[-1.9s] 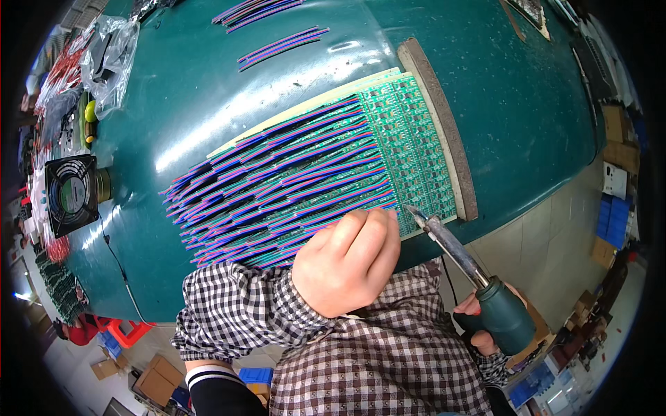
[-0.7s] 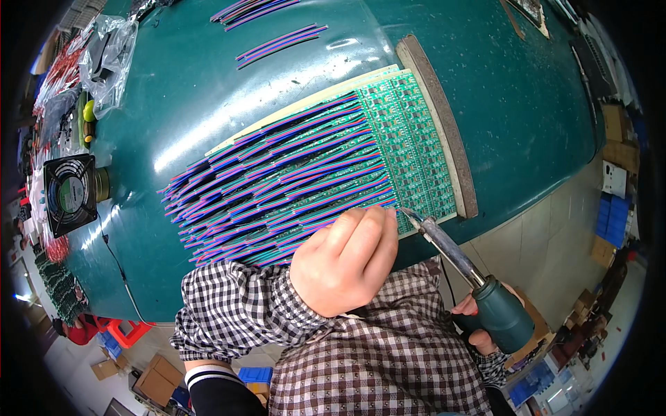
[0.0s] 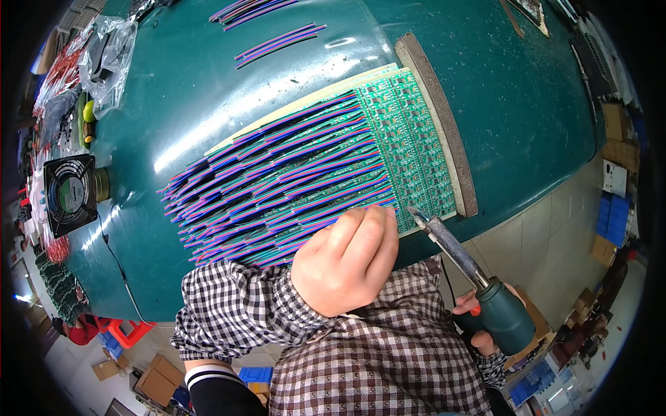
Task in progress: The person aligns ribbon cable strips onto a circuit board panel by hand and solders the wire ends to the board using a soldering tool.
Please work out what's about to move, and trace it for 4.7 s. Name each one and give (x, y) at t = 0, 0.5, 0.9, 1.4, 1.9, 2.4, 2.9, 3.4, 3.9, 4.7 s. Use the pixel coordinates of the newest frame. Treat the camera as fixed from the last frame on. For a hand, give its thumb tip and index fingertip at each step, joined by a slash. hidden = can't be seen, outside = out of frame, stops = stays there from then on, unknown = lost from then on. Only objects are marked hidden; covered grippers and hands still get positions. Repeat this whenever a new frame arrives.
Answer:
green soldering gun: (494, 301) (490, 299) (488, 299) (507, 284) (537, 229) (543, 222) (546, 243) (533, 269) (501, 295) (489, 298)
ribbon cable strip: (280, 48) (280, 48) (280, 48) (280, 48) (295, 57) (308, 65) (308, 56) (393, 215) stops
left hand: (371, 245)/(386, 212) (371, 244)/(384, 212) (374, 241)/(384, 212) (374, 240)/(385, 207) (283, 61)/(286, 49) (293, 75)/(284, 68) (286, 70)/(289, 56) (378, 252)/(393, 217) (377, 247)/(389, 218) (375, 247)/(386, 220)
right hand: (466, 345)/(462, 303) (461, 344)/(458, 307) (461, 342)/(457, 305) (489, 330)/(475, 281) (544, 268)/(506, 223) (549, 258)/(508, 217) (548, 275)/(511, 232) (530, 309)/(503, 255) (481, 335)/(476, 295) (458, 338)/(460, 307)

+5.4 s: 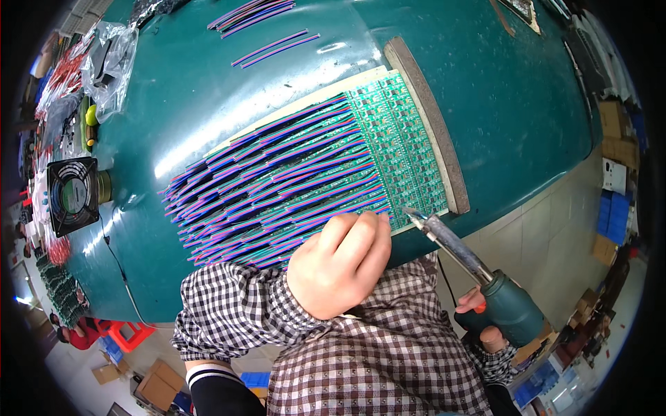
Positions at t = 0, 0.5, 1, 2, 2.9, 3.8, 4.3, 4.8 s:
green soldering gun: (502, 294) (488, 294) (493, 295) (489, 297) stops
right hand: (477, 340)/(467, 297) (458, 335)/(458, 299) (461, 338)/(459, 303) (457, 340)/(455, 307) (463, 340)/(458, 304) (462, 339)/(457, 312) (459, 340)/(455, 310) (455, 341)/(453, 310)

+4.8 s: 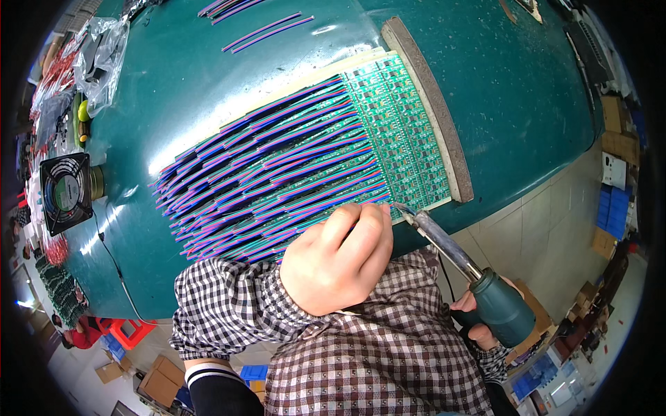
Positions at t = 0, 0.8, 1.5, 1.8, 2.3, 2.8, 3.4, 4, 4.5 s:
green soldering gun: (490, 292) (495, 294) (490, 294) (494, 295) (530, 255) (558, 220) (553, 238) (530, 279) (499, 300)
ribbon cable strip: (383, 202) (382, 200) (382, 201) (383, 203) (354, 202) (354, 202) hidden hidden hidden
ribbon cable strip: (272, 33) (272, 33) (272, 33) (272, 33) (272, 33) (294, 54) (390, 196) (384, 211) (387, 212)
left hand: (369, 235)/(382, 209) (364, 241)/(382, 204) (367, 232)/(378, 209) (368, 233)/(379, 209) (357, 248)/(382, 214) (279, 65)/(277, 54) (368, 199)/(377, 180) (369, 247)/(386, 215) (371, 249)/(385, 218)
right hand: (458, 337)/(455, 304) (462, 339)/(459, 306) (456, 340)/(454, 306) (461, 339)/(456, 306) (524, 300)/(495, 246) (563, 257)/(524, 218) (558, 280)/(517, 228) (517, 323)/(494, 266) (470, 342)/(464, 307)

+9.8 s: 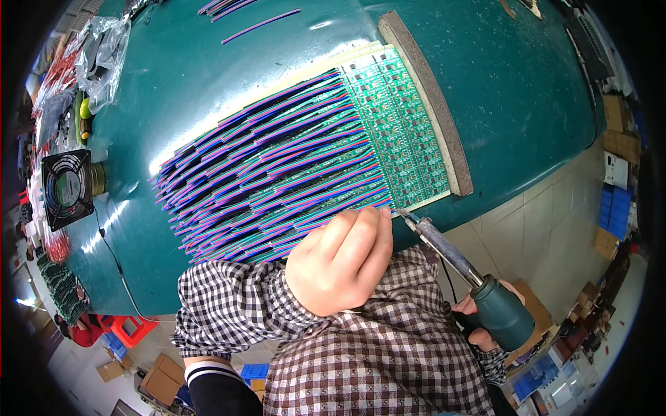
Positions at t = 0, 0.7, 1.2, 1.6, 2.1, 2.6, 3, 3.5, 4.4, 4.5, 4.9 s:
green soldering gun: (491, 298) (495, 297) (527, 213) (537, 145) (535, 77) (542, 85) (562, 149) (536, 180) (510, 173) stops
ribbon cable strip: (385, 206) (384, 206) (375, 196) hidden hidden hidden hidden hidden hidden hidden hidden
ribbon cable strip: (260, 24) (260, 24) (260, 24) (260, 24) (275, 26) (289, 24) (367, 68) stops
left hand: (368, 241)/(384, 212) (367, 239)/(379, 212) (367, 235)/(383, 203) (372, 241)/(386, 210) (259, 42)/(268, 25) (262, 41)/(274, 24) (338, 117)/(359, 73) (347, 113)/(363, 73) (346, 118)/(362, 75) stops

